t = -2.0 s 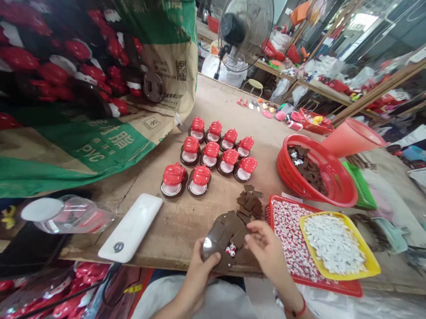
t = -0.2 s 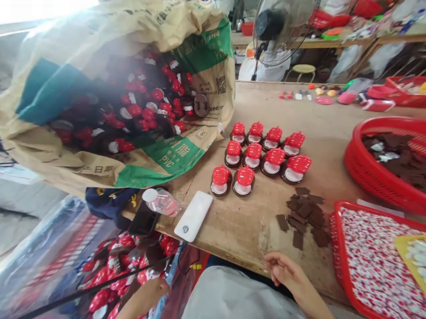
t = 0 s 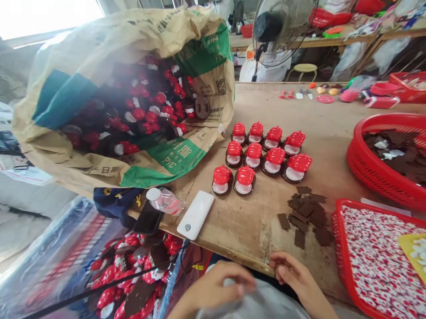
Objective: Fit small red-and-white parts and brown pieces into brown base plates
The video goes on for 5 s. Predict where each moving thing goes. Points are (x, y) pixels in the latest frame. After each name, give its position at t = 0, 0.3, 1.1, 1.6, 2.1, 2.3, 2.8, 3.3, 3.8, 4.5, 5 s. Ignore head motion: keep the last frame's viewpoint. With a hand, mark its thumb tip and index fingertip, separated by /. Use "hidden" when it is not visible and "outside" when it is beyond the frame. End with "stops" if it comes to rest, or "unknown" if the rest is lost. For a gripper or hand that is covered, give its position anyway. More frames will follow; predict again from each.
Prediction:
red toy with brown base plate: (244, 180) (244, 180) (259, 195) (254, 215) (249, 208) (247, 207) (274, 233) (295, 258) (296, 254) (287, 232) (282, 228)
handful of small red-and-white parts: hidden hidden hidden hidden hidden hidden (355, 252) (296, 233) (297, 233) (305, 202) (290, 222)
left hand: (247, 287)/(258, 284) (289, 205)/(295, 206) (252, 201)/(261, 191) (254, 252)/(265, 248) (249, 237)/(257, 228) (245, 229)/(255, 224) (249, 224)/(255, 225) (290, 259)/(279, 247) (291, 254)/(282, 243) (278, 240)/(270, 233) (285, 241)/(276, 233)
right hand: (279, 263)/(270, 258) (337, 271)/(322, 260) (410, 246)/(387, 236) (336, 255)/(332, 249) (360, 260)/(334, 251) unknown

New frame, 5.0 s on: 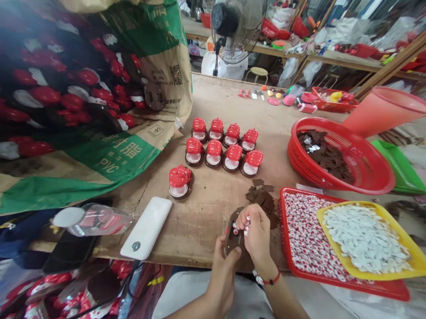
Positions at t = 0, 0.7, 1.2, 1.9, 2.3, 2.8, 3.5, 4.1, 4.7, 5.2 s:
red toy with brown base plate: (236, 237) (234, 234) (231, 225) (247, 235) (235, 228) (223, 230) (225, 238) (237, 249) (240, 247) (237, 252)
handful of small red-and-white parts: (245, 226) (274, 229) (306, 234) (262, 233) hidden hidden hidden hidden hidden hidden
flat brown cover piece: hidden hidden hidden hidden hidden hidden (254, 212) (231, 237) (234, 239) (230, 239)
left hand: (242, 245)/(234, 238) (228, 240)/(221, 233) (226, 230)/(220, 224) (243, 240)/(236, 237) (231, 233)/(225, 228) (219, 235)/(215, 229) (220, 243)/(214, 242) (232, 248)/(227, 249) (236, 246)/(231, 248) (239, 245)/(230, 247)
right hand: (250, 207)/(246, 223) (274, 212)/(272, 229) (308, 218)/(305, 227) (275, 219)/(268, 228) (301, 214)/(298, 219) (259, 215)/(254, 212) (262, 210)/(254, 207) (237, 234)/(233, 231) (241, 234)/(235, 230) (234, 237)/(239, 231)

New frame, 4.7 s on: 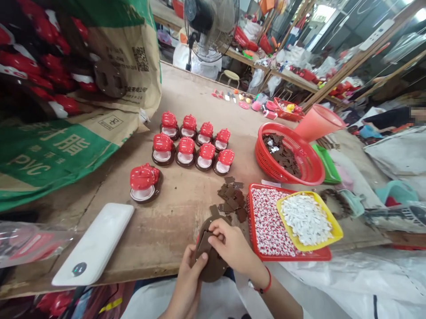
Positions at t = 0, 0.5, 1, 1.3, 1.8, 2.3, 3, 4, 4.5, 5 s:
red toy with brown base plate: (212, 251) (208, 256) (209, 246) (209, 243) (208, 244) (209, 244) (198, 249) (194, 251) stops
flat brown cover piece: (205, 244) (201, 244) (203, 239) (202, 237) (202, 239) (202, 240) (190, 244) (186, 247) stops
small white plastic piece: hidden hidden hidden hidden (281, 219) (239, 241) (208, 249) (201, 257) hidden hidden
flat brown cover piece: hidden hidden hidden hidden hidden hidden (230, 209) (205, 250) (200, 254) (203, 251)
left hand: (208, 250)/(203, 253) (210, 249)/(202, 253) (209, 240)/(201, 244) (205, 239)/(199, 242) (200, 239)/(196, 238) (201, 241)/(198, 238) (189, 244)/(189, 239) (189, 251)/(185, 253) (187, 252)/(184, 254) (187, 253)/(183, 256)
right hand: (213, 237)/(207, 233) (206, 241)/(211, 234) (207, 225)/(219, 220) (265, 201)/(261, 199) (280, 218)/(278, 220) (254, 239)/(245, 242) (233, 211)/(227, 210) (209, 253)/(199, 263) (201, 257)/(189, 257) (216, 239)/(211, 217)

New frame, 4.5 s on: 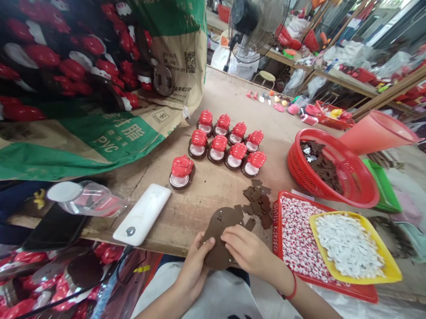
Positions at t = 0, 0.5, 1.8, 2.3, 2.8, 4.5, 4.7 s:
right hand: (229, 244)/(218, 241) (243, 232)/(242, 210) (242, 232)/(242, 235) (241, 231)/(237, 218) (235, 233)/(235, 223) (227, 266)/(216, 260) (234, 257)/(224, 251)

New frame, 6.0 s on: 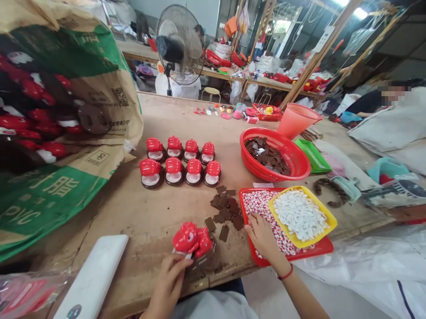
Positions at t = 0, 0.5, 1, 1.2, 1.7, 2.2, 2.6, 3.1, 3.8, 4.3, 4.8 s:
red toy with brown base plate: (193, 244) (190, 243) (222, 248) (215, 254) (208, 255) (210, 251) (210, 253) (210, 251) (206, 250) (206, 258) (202, 268)
handful of small red-and-white parts: hidden (256, 224) (257, 224) (235, 231) (233, 230) (247, 237) (244, 238) (241, 239) (261, 222) hidden hidden
left hand: (182, 266)/(192, 262) (188, 258)/(188, 243) (212, 253)/(210, 250) (219, 259)/(215, 253) (215, 261)/(211, 255) (209, 259)/(205, 255) (208, 262)/(204, 256) (210, 259)/(206, 254) (204, 259)/(201, 255) (206, 264)/(203, 260) (207, 269)/(205, 263)
right hand: (247, 224)/(246, 216) (251, 219)/(252, 227) (265, 203)/(261, 216) (238, 212)/(237, 225) (234, 215)/(235, 229) (248, 222)/(245, 238) (250, 223)/(244, 239) (249, 225)/(241, 241) (254, 220)/(256, 225) (245, 234)/(237, 226) (212, 261)/(207, 253)

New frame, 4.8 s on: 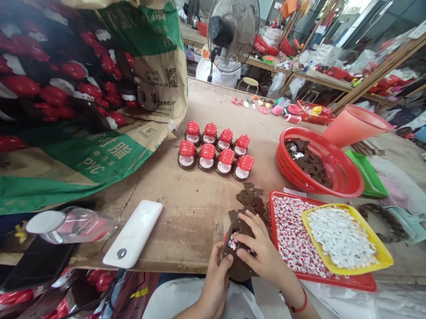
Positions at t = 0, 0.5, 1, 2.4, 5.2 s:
right hand: (237, 247)/(232, 238) (237, 247)/(233, 238) (244, 243)/(239, 235) (254, 234)/(250, 234) (304, 212)/(300, 214)

